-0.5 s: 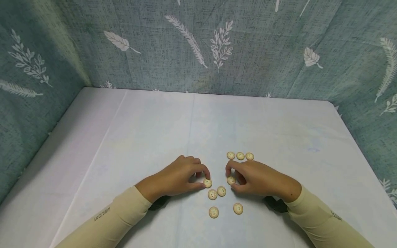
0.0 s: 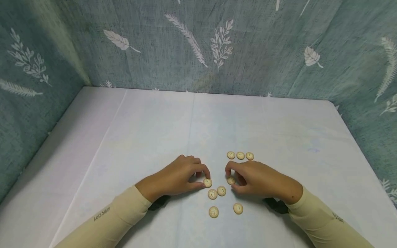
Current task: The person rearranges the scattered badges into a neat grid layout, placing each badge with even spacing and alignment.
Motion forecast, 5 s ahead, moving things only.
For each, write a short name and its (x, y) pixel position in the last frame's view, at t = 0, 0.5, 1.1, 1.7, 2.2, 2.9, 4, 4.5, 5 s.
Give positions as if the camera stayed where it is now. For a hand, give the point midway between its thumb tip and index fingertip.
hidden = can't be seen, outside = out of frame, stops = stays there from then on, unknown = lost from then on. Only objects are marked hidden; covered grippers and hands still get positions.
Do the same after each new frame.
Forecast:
round cream button badge: (231, 180) (230, 180) (231, 180) (232, 174) (231, 168) stops
right hand: (225, 181) (226, 182) (227, 180) (226, 173) (225, 169) (226, 167) (218, 192) stops

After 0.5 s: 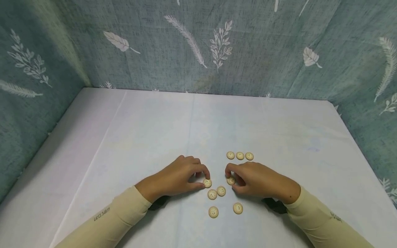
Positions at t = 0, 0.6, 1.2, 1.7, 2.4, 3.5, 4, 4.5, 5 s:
round cream button badge: (230, 180) (231, 180) (231, 174) (231, 168) stops
right hand: (226, 182) (226, 180) (226, 174) (225, 169) (226, 167) (218, 192) stops

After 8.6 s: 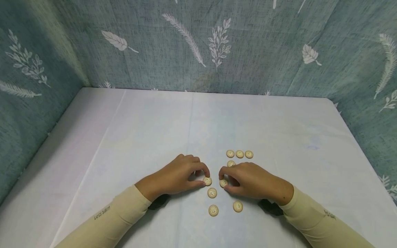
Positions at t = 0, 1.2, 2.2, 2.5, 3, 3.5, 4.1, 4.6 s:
round cream button badge: (223, 183) (223, 183) (224, 183) (224, 183) (226, 179) (229, 172) (237, 164) (241, 164)
right hand: (217, 183) (218, 183) (218, 183) (218, 183) (220, 180) (225, 173) (232, 165) (235, 165)

